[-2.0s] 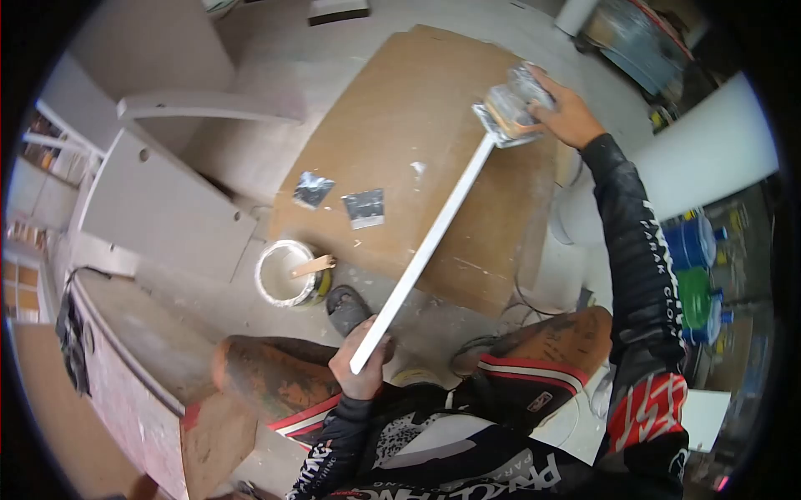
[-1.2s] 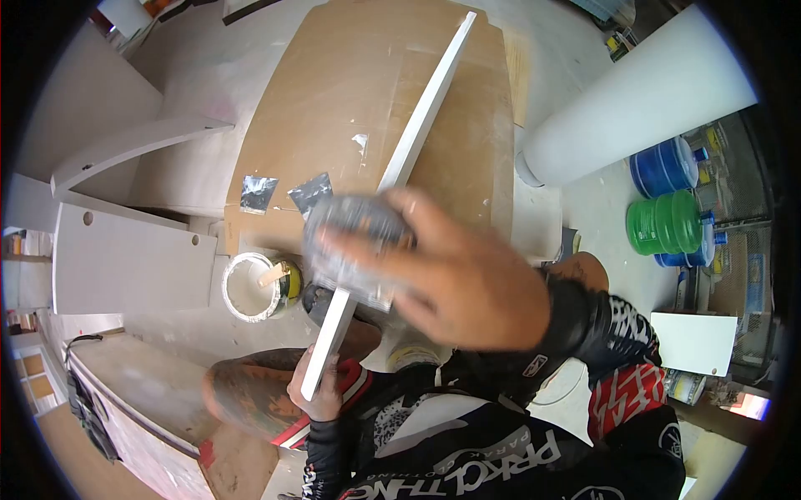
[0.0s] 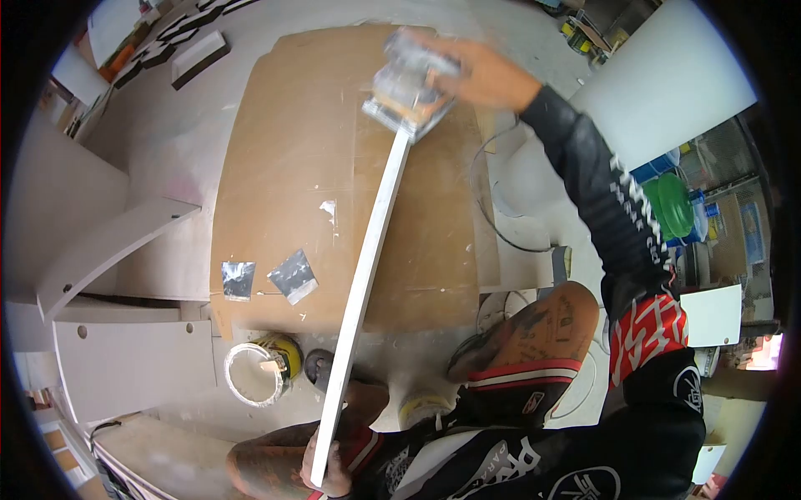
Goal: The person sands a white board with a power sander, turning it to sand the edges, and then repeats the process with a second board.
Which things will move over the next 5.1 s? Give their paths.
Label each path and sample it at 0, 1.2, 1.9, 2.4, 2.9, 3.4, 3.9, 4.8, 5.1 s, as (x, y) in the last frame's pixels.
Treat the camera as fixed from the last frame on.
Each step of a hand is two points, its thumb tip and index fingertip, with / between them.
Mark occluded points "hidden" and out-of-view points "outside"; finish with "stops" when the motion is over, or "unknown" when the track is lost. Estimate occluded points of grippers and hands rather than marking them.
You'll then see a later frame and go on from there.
grey and orange power sander: (411, 85) (433, 46) (355, 376) (399, 200) (340, 344) (347, 361) (415, 83) (409, 154) (327, 386)
large white board: (370, 256) (373, 259) (384, 258) (371, 340) (365, 357) (360, 373) (384, 287) (370, 342) (354, 376)
left hand: (330, 445)/(309, 442) (336, 442)/(316, 435) (345, 445)/(336, 437) (348, 447)/(343, 440) unknown
right hand: (437, 79)/(405, 36) (450, 36)/(435, 1) (417, 394)/(331, 383) (412, 177)/(352, 146) (327, 327)/(283, 299) (313, 360)/(284, 317) (415, 66)/(376, 60) (414, 127)/(362, 110) (352, 370)/(276, 344)

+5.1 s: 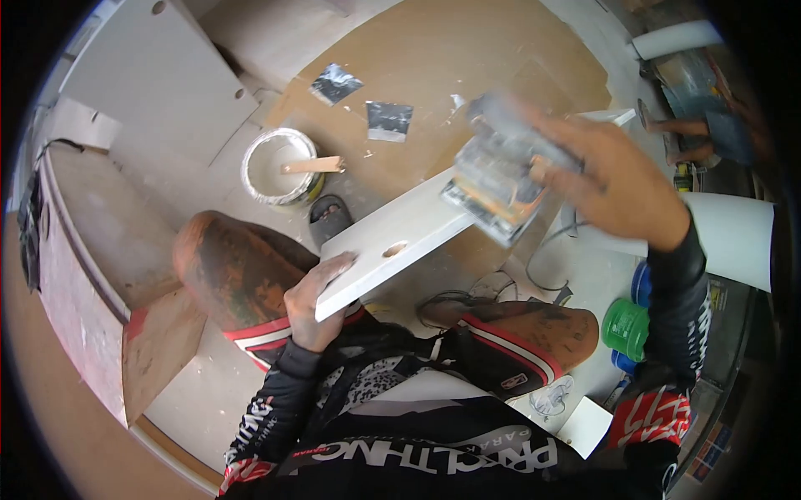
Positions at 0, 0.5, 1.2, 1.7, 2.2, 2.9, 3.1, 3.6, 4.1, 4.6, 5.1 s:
grey and orange power sander: (503, 171) (423, 224) (363, 277) (600, 141) (623, 215) (651, 244) (650, 242) (681, 265) (683, 282) (696, 300) hidden
large white board: (432, 215) (379, 245) (479, 160) (459, 159) (486, 140) hidden hidden hidden hidden (724, 120) hidden
left hand: (346, 285)/(347, 263) (346, 281)/(340, 255) (293, 263)/(317, 244) (340, 258)/(322, 244) (339, 259)/(328, 249) unknown
right hand: (549, 172)/(513, 102) (492, 241)/(451, 161) (388, 329)/(348, 294) (606, 164)/(630, 124) (632, 238)/(644, 231) (659, 276)/(670, 267) (651, 278)/(665, 272) (674, 312)/(685, 309) (678, 324)/(690, 314) (687, 343)/(703, 335) unknown

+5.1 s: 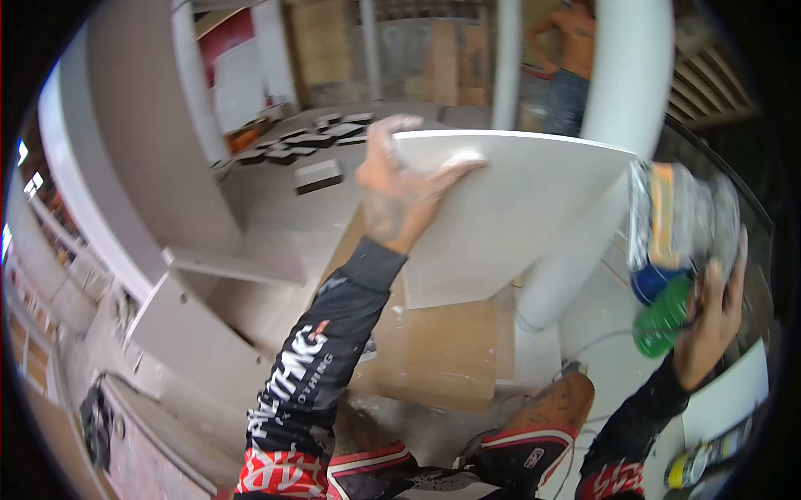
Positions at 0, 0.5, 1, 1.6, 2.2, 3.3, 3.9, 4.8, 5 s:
grey and orange power sander: (682, 217) (683, 170) (650, 154) (418, 117) (491, 114) (626, 132) (494, 122) (564, 140) (539, 134)
large white board: (501, 210) (495, 228) (494, 235) (475, 235) (489, 234) (497, 214) (475, 249) (488, 239) (468, 259)
left hand: (469, 157)/(415, 121) (467, 193)/(409, 167) (479, 183)/(421, 160) (458, 168)/(423, 147) (472, 168)/(433, 150) (472, 169)/(433, 153) (445, 158)/(431, 145) (472, 171)/(453, 147) (467, 175)/(451, 138)
right hand: (715, 263)/(734, 234) (727, 179)/(730, 142) (693, 155)/(692, 97) (465, 56)/outside (530, 56)/outside (651, 129)/(647, 80) (536, 118)/(506, 39) (591, 182)/(612, 102) (552, 193)/(565, 94)

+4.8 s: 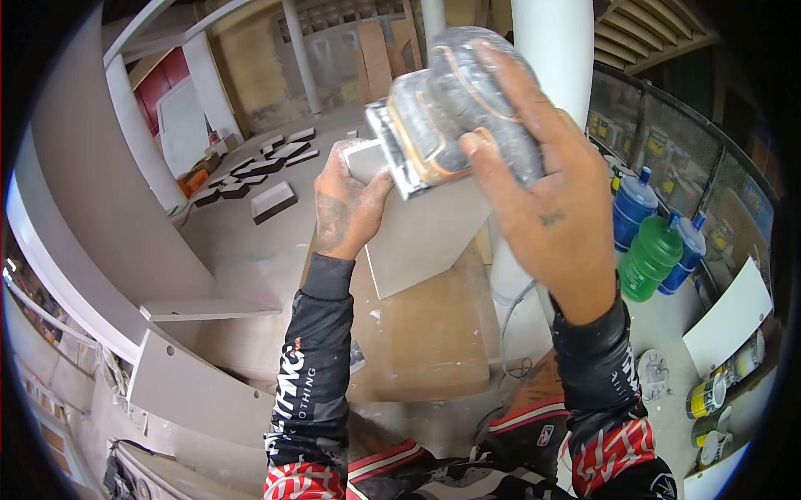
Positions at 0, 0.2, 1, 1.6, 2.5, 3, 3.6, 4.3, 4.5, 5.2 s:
grey and orange power sander: (448, 115) (413, 118) (579, 106) (501, 103) (474, 128) (571, 189) (419, 300) (581, 224) (529, 245) (596, 207)
large white board: (423, 225) (407, 248) (442, 187) (431, 209) (427, 227) (445, 264) (386, 286) (451, 288) (436, 294) (459, 267)
left hand: (392, 165)/(371, 147) (387, 170)/(366, 140) (391, 165)/(359, 153) (392, 177)/(359, 167) (401, 207)/(371, 193) (423, 282)/(376, 273) (446, 322)/(377, 292) (425, 318)/(397, 309) (426, 321)/(394, 314) (416, 292)/(380, 288)
right hand: (487, 147)/(489, 64) (443, 168)/(428, 73) (609, 110)/(609, 61) (533, 79)/(504, 25) (500, 118)/(479, 53) (606, 173)/(590, 120) (477, 311)/(427, 230) (615, 218)/(601, 169) (560, 244)/(539, 187) (619, 216)/(611, 161)

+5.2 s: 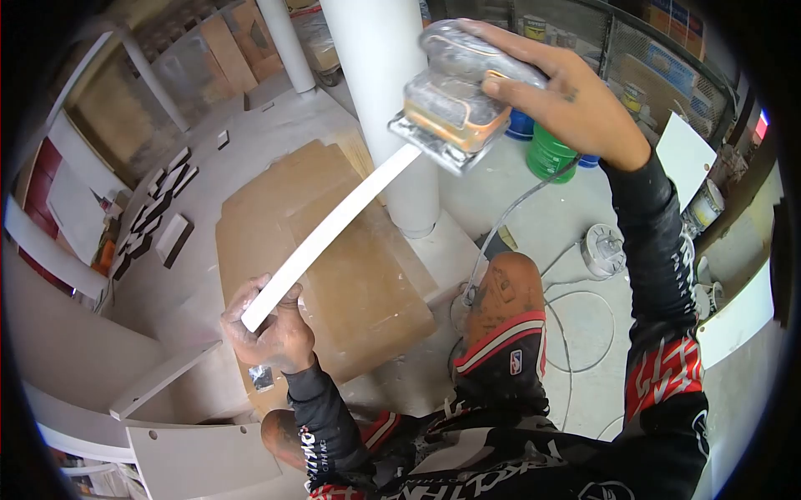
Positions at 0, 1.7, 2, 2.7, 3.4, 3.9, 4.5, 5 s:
grey and orange power sander: (457, 97) hidden (367, 284) (376, 300) (377, 310) (380, 314) (384, 318) (393, 317)
large white board: (328, 231) hidden outside (161, 485) (191, 490) stops

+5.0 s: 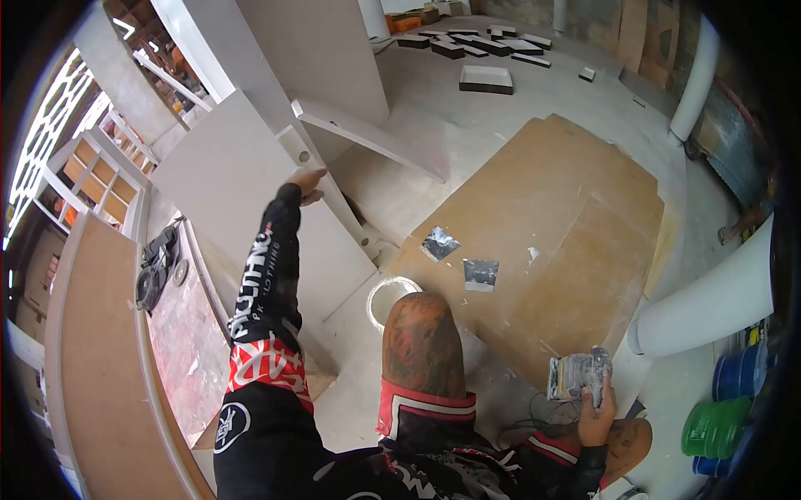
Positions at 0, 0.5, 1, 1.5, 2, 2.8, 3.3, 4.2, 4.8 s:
grey and orange power sander: (579, 376) (583, 374) (589, 377) (596, 386) (601, 397) (610, 403) (593, 393) (587, 294) (554, 334)
narrower white board with two holes: (369, 135) (373, 137) (379, 132) (500, 134) (570, 236) (567, 293) (563, 302) stops
left hand: (332, 175)/(325, 183) (314, 96)/(311, 111) (338, 115)/(323, 87) (407, 111)/(417, 108) (554, 251)/(550, 239) (537, 364)/(541, 364) (534, 379)/(535, 380) (514, 357)/(513, 358) (452, 206)/(460, 201)
right hand: (588, 392)/(603, 369) (590, 392)/(610, 368) (589, 394)/(611, 372) (594, 399)/(619, 376) (598, 407)/(622, 387) (614, 414)/(637, 402) (599, 404)/(622, 392) (581, 301)/(608, 282) (550, 348)/(573, 325)

